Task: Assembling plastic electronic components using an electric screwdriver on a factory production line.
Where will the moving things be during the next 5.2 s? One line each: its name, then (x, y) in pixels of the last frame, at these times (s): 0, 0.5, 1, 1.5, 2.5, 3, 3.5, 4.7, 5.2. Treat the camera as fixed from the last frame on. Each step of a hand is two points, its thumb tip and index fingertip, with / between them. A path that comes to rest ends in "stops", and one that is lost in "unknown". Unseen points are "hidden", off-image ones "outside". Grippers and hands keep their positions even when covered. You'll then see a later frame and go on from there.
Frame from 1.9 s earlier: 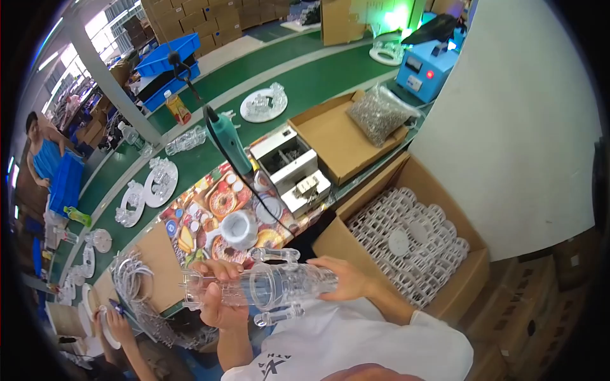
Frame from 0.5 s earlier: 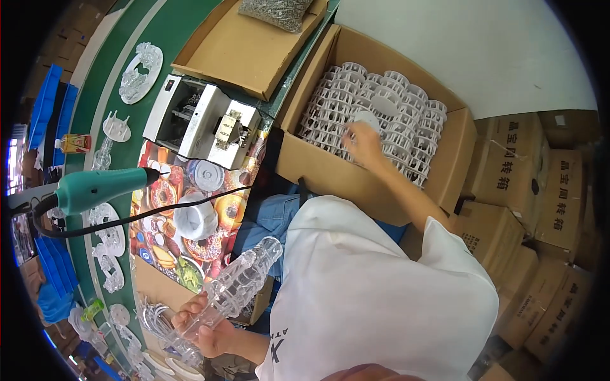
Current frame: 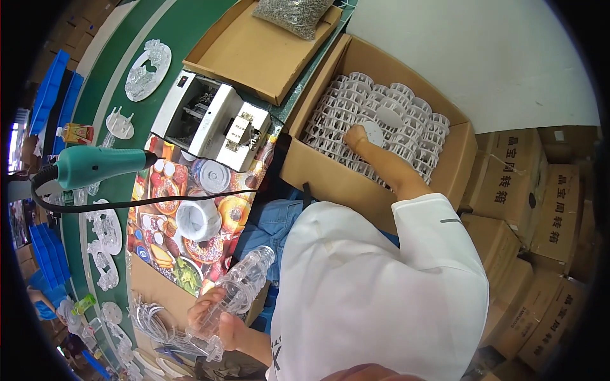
clear plastic rocket-shaped body: (232, 297) (236, 284) (240, 286) (254, 268) (314, 221) (299, 228) (287, 247) (159, 258) (170, 243)
white round base with pegs: (370, 134) (368, 119) (342, 117) (353, 108) (355, 135) (329, 153) (308, 176) (122, 294) (134, 273)
teal electric screwdriver: (103, 164) (103, 164) (103, 164) (103, 164) (103, 164) (103, 164) (103, 164) (195, 147) (244, 101)
left hand: (224, 321)/(203, 302) (229, 303)/(207, 283) (236, 301)/(211, 285) (276, 250)/(251, 236) (343, 200)/(336, 195) (336, 193)/(339, 159) (326, 205)/(324, 151) (117, 279)/(109, 259) (119, 284)/(106, 256)
right hand: (348, 140)/(350, 139) (376, 121)/(375, 119) (351, 127)/(349, 125) (369, 112)/(368, 108) (370, 142)/(355, 121) (345, 134)/(347, 126) (332, 142)/(318, 134) (182, 172)/(146, 111) (216, 123)/(212, 70)

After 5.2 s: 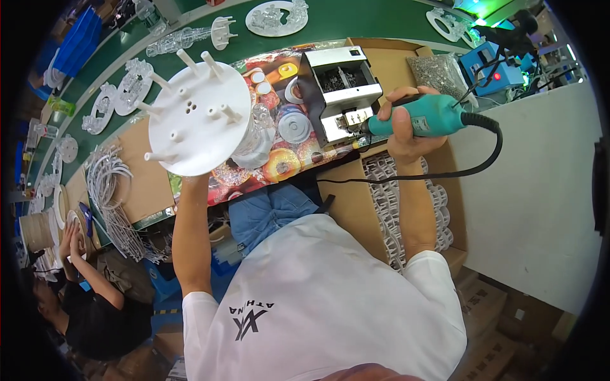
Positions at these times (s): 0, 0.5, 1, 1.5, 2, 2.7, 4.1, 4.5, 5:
clear plastic rocket-shaped body: (257, 133) (264, 143) (249, 154) hidden hidden hidden hidden hidden hidden
white round base with pegs: (199, 117) (210, 124) (242, 102) (254, 101) (245, 105) (247, 105) (256, 101) (238, 109) (242, 108)
teal electric screwdriver: (419, 117) (409, 127) (545, 59) hidden hidden hidden hidden hidden hidden
left hand: (158, 111)/(189, 76) (164, 125)/(193, 95) (267, 131)/(237, 84) (267, 114)/(257, 72) (196, 95)/(241, 66) (206, 94)/(241, 65) (253, 111)/(243, 73) (224, 119)/(254, 74) (221, 114)/(245, 65)
right hand: (392, 108)/(420, 84) (389, 117)/(411, 94) unknown

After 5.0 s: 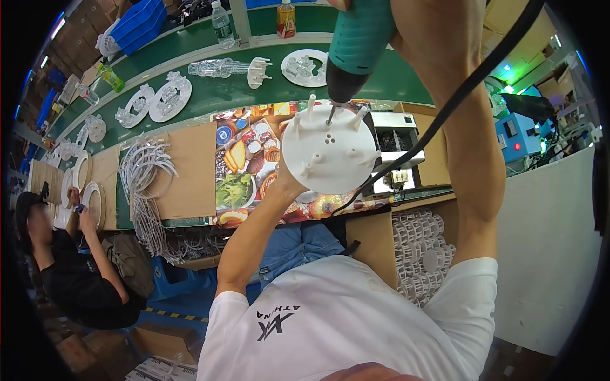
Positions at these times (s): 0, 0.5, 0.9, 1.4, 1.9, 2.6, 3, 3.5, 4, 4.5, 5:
white round base with pegs: (329, 148) (326, 142) (292, 138) (293, 146) (308, 143) (319, 143) (317, 146) (311, 143) (295, 141) (284, 148) (286, 146)
teal electric screwdriver: (361, 36) (536, 159) (468, 197) (449, 185) (511, 179) (461, 80) (420, 78) (425, 70) (463, 193) (448, 183) (451, 187)
left hand: (314, 147)/(336, 113) (327, 159)/(304, 118) (246, 128)/(276, 110) (256, 143)/(285, 123) (278, 128)/(318, 106) (322, 162)/(305, 120) (320, 151)/(338, 124) (287, 136)/(319, 119) (250, 133)/(285, 113) (235, 141)/(250, 124) (232, 149)/(260, 127)
right hand: outside (590, 181)/(575, 108) (451, 187)/(481, 170) (429, 177)/(455, 161) (527, 168)/(542, 121) unknown

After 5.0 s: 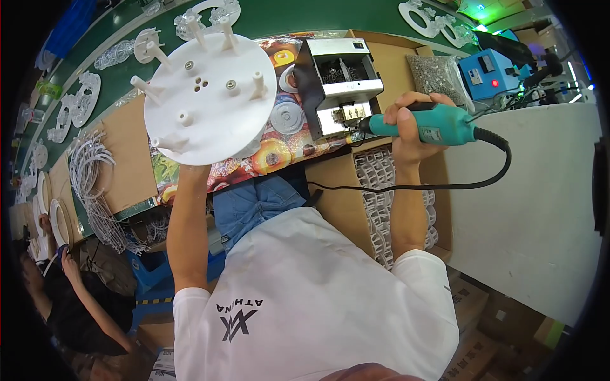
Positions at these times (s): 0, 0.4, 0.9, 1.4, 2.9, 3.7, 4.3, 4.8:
clear plastic rocket-shaped body: (252, 148) (253, 150) hidden hidden (237, 114) outside (255, 3) outside
white round base with pegs: (210, 99) (211, 101) (240, 82) (244, 88) (212, 62) outside (312, 4) outside
teal electric screwdriver: (421, 125) (414, 120) (525, 144) hidden hidden (420, 152) (375, 139) (357, 121)
left hand: (150, 120)/(177, 85) (168, 112)/(206, 80) (191, 61)/(237, 39) (261, 108)/(235, 55) (234, 78)/(193, 41) outside (296, 0)/outside (208, 61)/(198, 44)
right hand: (396, 109)/(432, 91) (385, 110)/(419, 89) unknown

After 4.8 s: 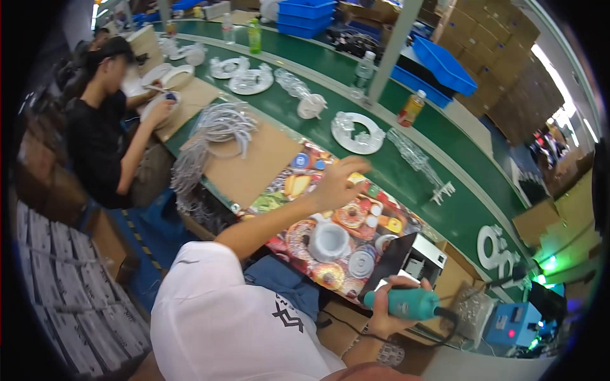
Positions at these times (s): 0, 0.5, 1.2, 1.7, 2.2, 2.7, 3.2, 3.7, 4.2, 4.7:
teal electric screwdriver: (403, 303) (402, 268) (400, 253) (391, 236) (396, 222) (418, 232) (421, 234) (431, 239) (431, 228) (427, 232)
right hand: (377, 290)/(427, 278) (371, 261)/(406, 247) (370, 245)/(402, 235) (361, 228)/(384, 219) (369, 219)/(403, 205) (388, 230)/(404, 220) (390, 240)/(410, 226) (399, 240)/(424, 224) (395, 234)/(421, 219) (393, 237)/(420, 222)

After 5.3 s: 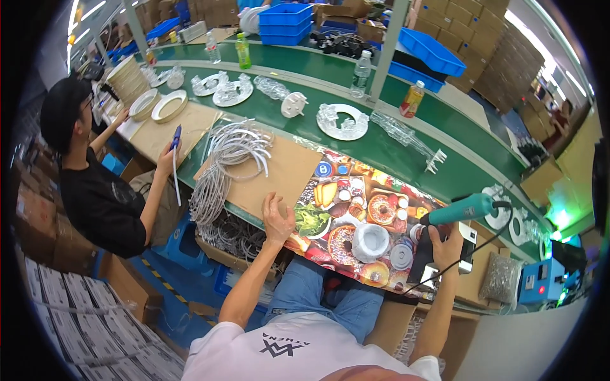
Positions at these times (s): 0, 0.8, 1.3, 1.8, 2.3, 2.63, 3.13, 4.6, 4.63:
right hand: (431, 228)/(446, 210) (437, 233)/(445, 209) (433, 230)/(443, 208) (429, 243)/(441, 205) (431, 240)/(442, 208) stops

